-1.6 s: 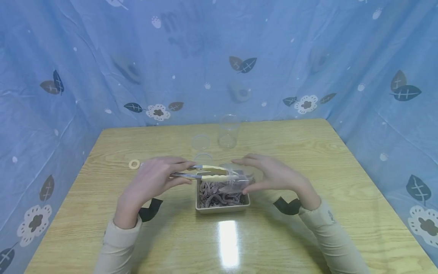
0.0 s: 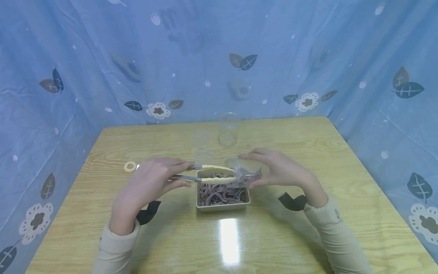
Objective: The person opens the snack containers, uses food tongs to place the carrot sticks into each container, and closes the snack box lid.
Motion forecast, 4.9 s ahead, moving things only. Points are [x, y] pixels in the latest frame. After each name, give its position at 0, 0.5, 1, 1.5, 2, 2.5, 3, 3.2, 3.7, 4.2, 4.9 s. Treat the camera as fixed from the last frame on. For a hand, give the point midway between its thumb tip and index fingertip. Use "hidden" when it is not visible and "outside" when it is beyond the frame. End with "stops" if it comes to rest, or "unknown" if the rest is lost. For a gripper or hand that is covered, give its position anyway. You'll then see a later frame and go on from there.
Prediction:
yellow-tipped metal food tongs: [194, 179] [179, 177] [181, 196] [188, 198] [192, 195] [190, 191] [189, 191] [190, 188] [189, 187] [188, 186] [184, 183]
clear plastic snack jar: [246, 172] [250, 159] [258, 154] [258, 153] [255, 155] [256, 154] [257, 152] [258, 153] [258, 151] [261, 152] [261, 158]
left hand: [193, 176] [176, 171] [180, 189] [181, 195] [186, 193] [185, 186] [181, 187] [181, 187] [177, 189] stops
right hand: [246, 172] [256, 159] [261, 154] [261, 154] [259, 157] [261, 156] [262, 155] [263, 154] [264, 153] [269, 154] [264, 159]

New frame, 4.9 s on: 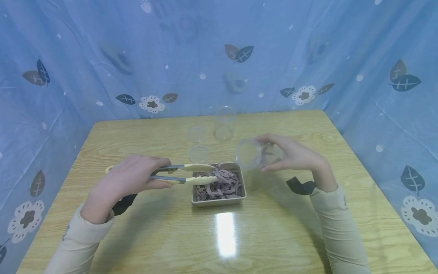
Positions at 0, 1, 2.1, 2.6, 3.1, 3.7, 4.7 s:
yellow-tipped metal food tongs: [179, 180] [185, 176] [193, 172] [195, 169] [205, 167] [204, 168] [178, 182]
clear plastic snack jar: [257, 154] [243, 165] [242, 164] [240, 163] [234, 164] [239, 160] [254, 149]
left hand: [170, 183] [173, 180] [184, 173] [186, 170] [198, 170] [196, 168] [170, 177]
right hand: [261, 155] [243, 168] [240, 166] [238, 165] [233, 164] [238, 162] [257, 148]

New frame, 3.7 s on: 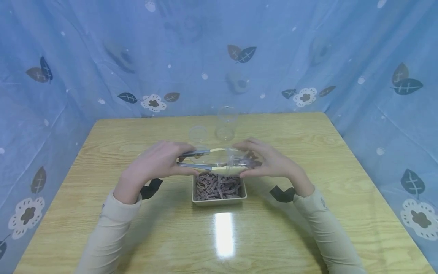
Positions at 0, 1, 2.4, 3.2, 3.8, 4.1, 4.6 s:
yellow-tipped metal food tongs: [205, 167] [178, 181] [191, 187] [194, 182] [191, 181] [189, 179] [184, 172]
clear plastic snack jar: [240, 160] [255, 149] [249, 149] [249, 149] [255, 152] [256, 156] [254, 164]
left hand: [197, 167] [171, 176] [178, 183] [181, 184] [178, 184] [177, 182] [174, 178]
right hand: [239, 162] [258, 148] [253, 150] [253, 151] [257, 154] [255, 157] [252, 164]

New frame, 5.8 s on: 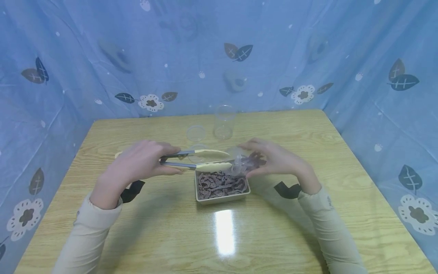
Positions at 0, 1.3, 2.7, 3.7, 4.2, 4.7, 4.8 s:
yellow-tipped metal food tongs: [190, 166] [190, 183] [197, 181] [193, 178] [187, 175] [183, 172] [183, 171]
clear plastic snack jar: [246, 161] [251, 152] [247, 154] [251, 154] [253, 155] [253, 159] [253, 160]
left hand: [181, 168] [177, 181] [185, 170] [179, 177] [177, 177] [172, 175] [172, 174]
right hand: [245, 162] [254, 153] [250, 156] [254, 155] [255, 156] [253, 160] [252, 161]

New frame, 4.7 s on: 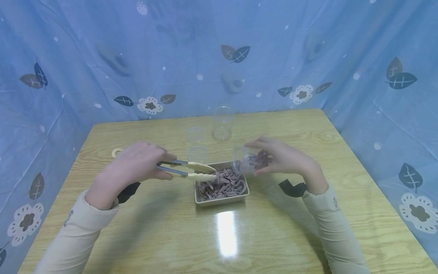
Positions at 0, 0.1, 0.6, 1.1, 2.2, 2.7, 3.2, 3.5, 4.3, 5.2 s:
yellow-tipped metal food tongs: [182, 174] [181, 173] [184, 168] [200, 166] [184, 166] [196, 164] [177, 165] [178, 184] [191, 187] [194, 186]
clear plastic snack jar: [252, 160] [252, 161] [243, 165] [239, 166] [244, 158] [244, 161] [252, 147] [258, 137] [254, 140] [252, 142]
left hand: [170, 177] [170, 176] [176, 168] [193, 166] [176, 167] [187, 168] [167, 167] [169, 179] [178, 182] [182, 175]
right hand: [251, 161] [251, 162] [242, 166] [237, 167] [245, 159] [243, 161] [256, 142] [262, 133] [258, 138] [256, 141]

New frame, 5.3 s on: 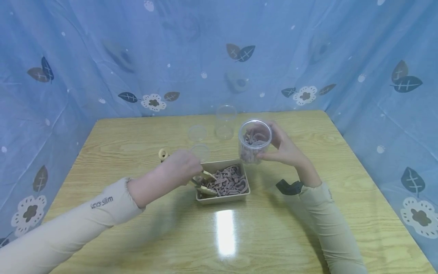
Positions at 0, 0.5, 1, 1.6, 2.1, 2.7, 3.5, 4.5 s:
yellow-tipped metal food tongs: [196, 183] [195, 181] [193, 179] [189, 175] [186, 170] [193, 164] [191, 161] [185, 182]
clear plastic snack jar: [254, 142] [253, 143] [253, 145] [255, 155] [251, 162] [245, 165] [244, 162] [254, 140]
left hand: [184, 171] [182, 177] [179, 177] [177, 177] [175, 172] [184, 163] [182, 160] [176, 179]
right hand: [259, 141] [257, 142] [257, 147] [255, 157] [248, 163] [241, 167] [244, 162] [257, 139]

